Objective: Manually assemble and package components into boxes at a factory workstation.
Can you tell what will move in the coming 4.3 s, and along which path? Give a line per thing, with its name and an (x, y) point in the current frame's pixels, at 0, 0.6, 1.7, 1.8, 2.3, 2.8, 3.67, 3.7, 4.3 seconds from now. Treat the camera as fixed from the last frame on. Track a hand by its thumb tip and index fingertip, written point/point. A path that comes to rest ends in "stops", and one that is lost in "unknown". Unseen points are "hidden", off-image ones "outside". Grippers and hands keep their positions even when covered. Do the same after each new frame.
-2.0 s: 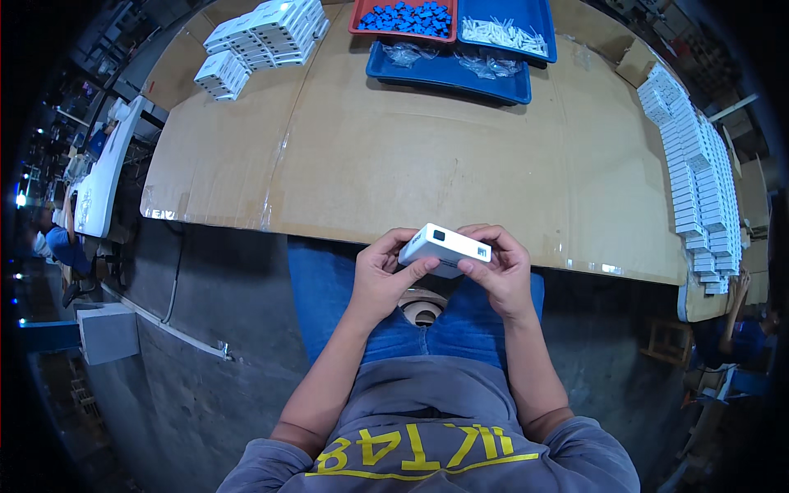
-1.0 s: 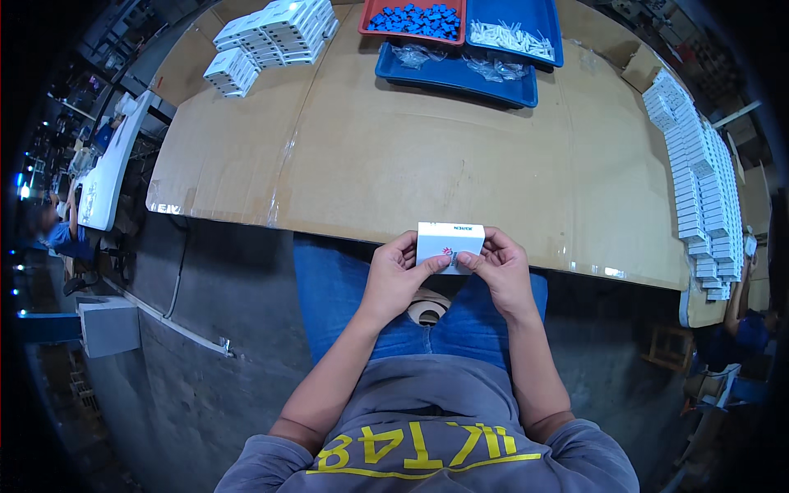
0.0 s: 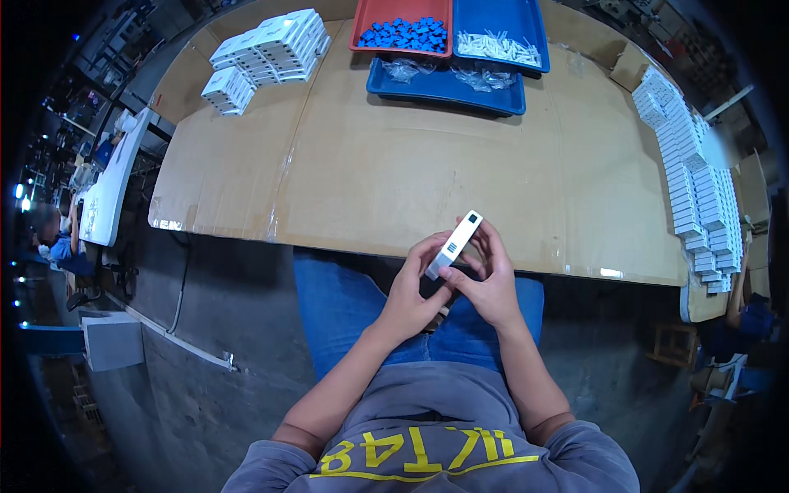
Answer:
small white plastic box: (454, 244) (552, 231) (699, 298) (702, 294) (700, 279) (697, 284) hidden hidden hidden
left hand: (453, 284)/(440, 237) (439, 282)/(443, 251) (491, 232)/(491, 213) (490, 232)/(489, 215) (485, 232)/(486, 215) (491, 235)/(491, 218) (478, 215)/(479, 194) (468, 209)/(469, 187) (254, 168)/(237, 155)
right hand: (443, 269)/(471, 219) (570, 243)/(567, 208) (702, 299)/(698, 302) (705, 292)/(703, 297) (694, 271)/(703, 278) (693, 277)/(703, 281) (624, 258)/(621, 269) (622, 252)/(620, 265) (403, 31)/(422, 35)

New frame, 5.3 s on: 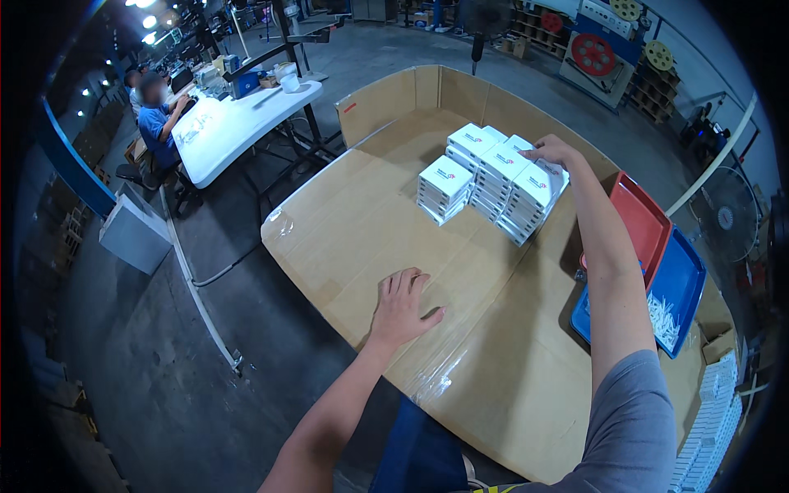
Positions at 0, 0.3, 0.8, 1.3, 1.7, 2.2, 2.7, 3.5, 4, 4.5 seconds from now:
small white plastic box: (521, 148) (542, 108) (606, 286) (566, 467) (555, 481) (547, 491) (543, 491) (542, 488) (539, 485) (537, 473)
left hand: (440, 310)/(426, 278) (441, 307)/(427, 275) (432, 303)/(420, 277) (516, 371)/(508, 351) (560, 469)/(559, 470) (548, 480)/(551, 482) (543, 482)/(547, 479) (545, 482)/(546, 483) (537, 475)/(539, 478) (541, 476)/(543, 442)
right hand: (520, 157)/(534, 153) (538, 114)/(551, 107) (616, 283)/(620, 266) (582, 463)/(586, 444) (549, 492)/(583, 463) outside/(562, 478) outside/(556, 476) outside/(551, 472) outside/(552, 470) (529, 490)/(544, 470)

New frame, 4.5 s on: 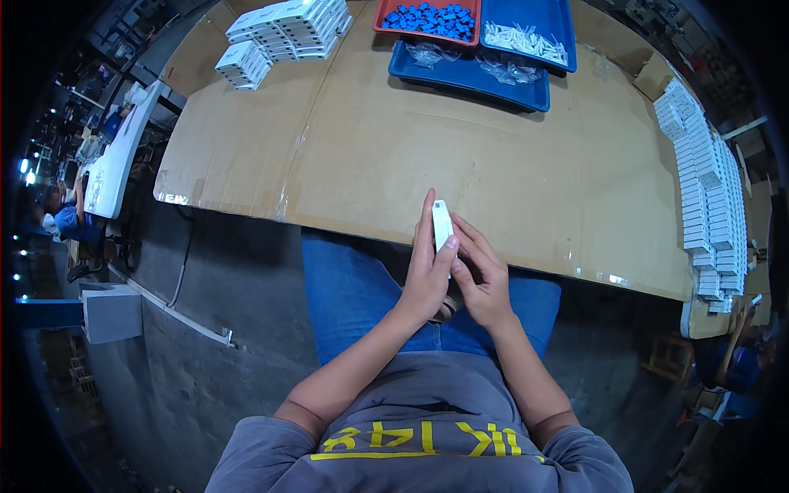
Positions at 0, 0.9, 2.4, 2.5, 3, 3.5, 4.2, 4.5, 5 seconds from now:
small white plastic box: (443, 230) (443, 237) (429, 254) (430, 254) (428, 234) (451, 259) (451, 254) (456, 237) (429, 226)
left hand: (451, 233)/(429, 193) (443, 238)/(435, 203) (420, 274)/(426, 220) (420, 274)/(426, 220) (435, 269)/(418, 198) (427, 229)/(464, 235) (430, 229)/(465, 239) (468, 248)/(441, 205) (429, 222)/(432, 206)
right hand: (450, 260)/(452, 225) (450, 261)/(452, 226) (437, 266)/(434, 233) (438, 266)/(434, 234) (449, 258)/(446, 227) (436, 289)/(448, 228) (442, 292)/(454, 229) (489, 234)/(462, 205) (441, 258)/(444, 222)

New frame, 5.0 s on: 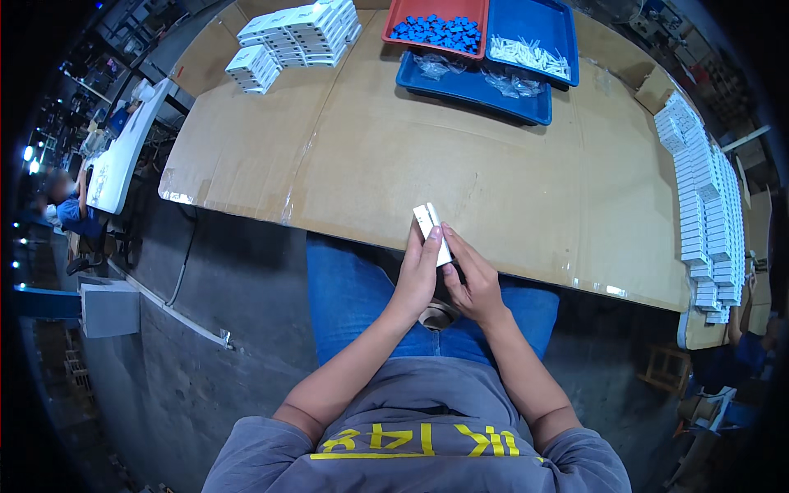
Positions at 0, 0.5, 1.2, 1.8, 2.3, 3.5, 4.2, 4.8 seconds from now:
small white plastic box: (433, 233) (431, 235) (429, 236) (440, 234) (432, 238) (423, 245) (429, 256) (427, 264)
left hand: (433, 229)/(436, 214) (428, 231)/(439, 223) (425, 232)/(440, 229) (454, 265)/(417, 192) (416, 229)/(424, 197) (411, 256)/(420, 205) (438, 280)/(427, 217) (422, 282)/(425, 227)
right hand: (443, 265)/(447, 230) (447, 262)/(447, 234) (444, 266)/(447, 238) (468, 237)/(453, 227) (434, 262)/(443, 228) (438, 274)/(439, 238) (432, 260)/(438, 230) (435, 268)/(434, 239)

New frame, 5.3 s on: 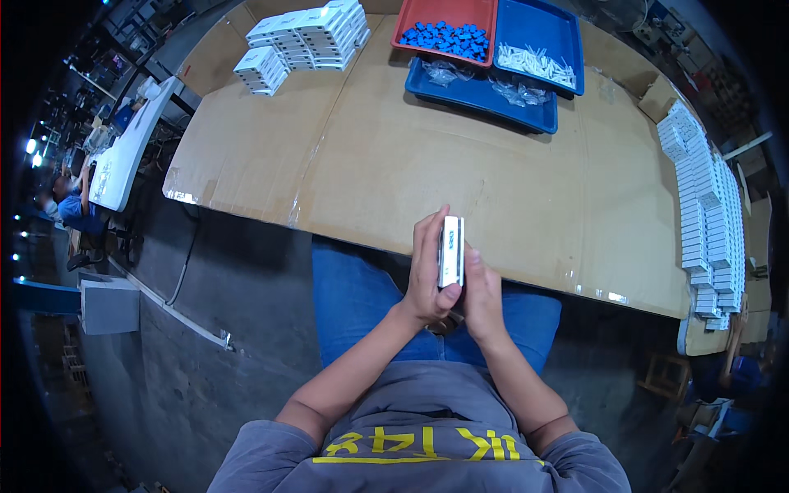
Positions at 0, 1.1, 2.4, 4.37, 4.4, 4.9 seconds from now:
small white plastic box: (451, 251) (441, 235) (458, 256) (429, 235) (428, 234) (449, 243)
left hand: (463, 289)/(437, 207) (414, 212)/(444, 203) (437, 232)/(470, 234) (420, 219)/(436, 212) (418, 218)/(433, 207) (441, 251)/(427, 196)
right hand: (471, 251)/(453, 233) (463, 246)/(478, 197) (448, 291)/(457, 231) (447, 263)/(445, 231) (446, 263)/(443, 231) (449, 260)/(464, 219)

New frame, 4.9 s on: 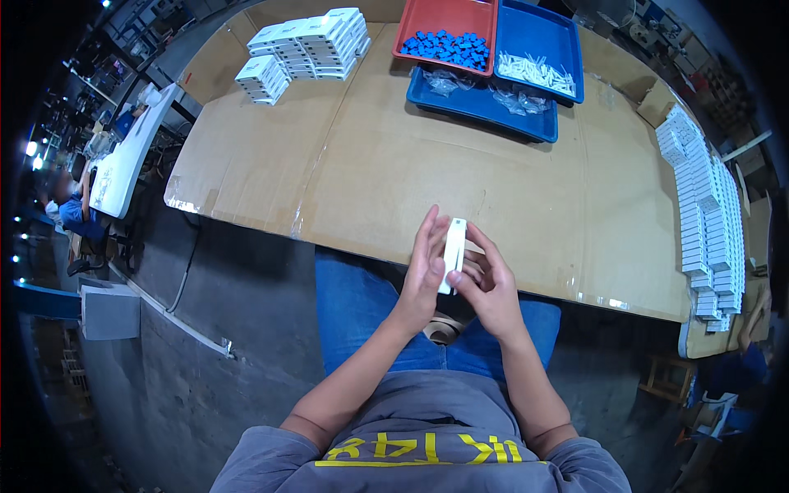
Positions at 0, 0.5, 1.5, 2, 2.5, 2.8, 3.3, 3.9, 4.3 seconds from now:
small white plastic box: (452, 254) (454, 253) (448, 257) (446, 252) (436, 256) (433, 265) (438, 275) (441, 246) (466, 274)
left hand: (445, 263)/(430, 208) (432, 261)/(457, 223) (433, 249)/(451, 225) (437, 246)/(447, 224) (436, 283)/(426, 221) (446, 275)/(430, 218) (425, 291)/(439, 239) (441, 268)/(435, 209) (445, 235)/(483, 245)
right hand: (452, 271)/(466, 230) (442, 293)/(467, 249) (444, 286)/(459, 254) (446, 276)/(459, 246) (465, 261)/(460, 240) (431, 274)/(437, 244) (443, 282)/(445, 251) (468, 268)/(464, 237) (445, 305)/(467, 241)

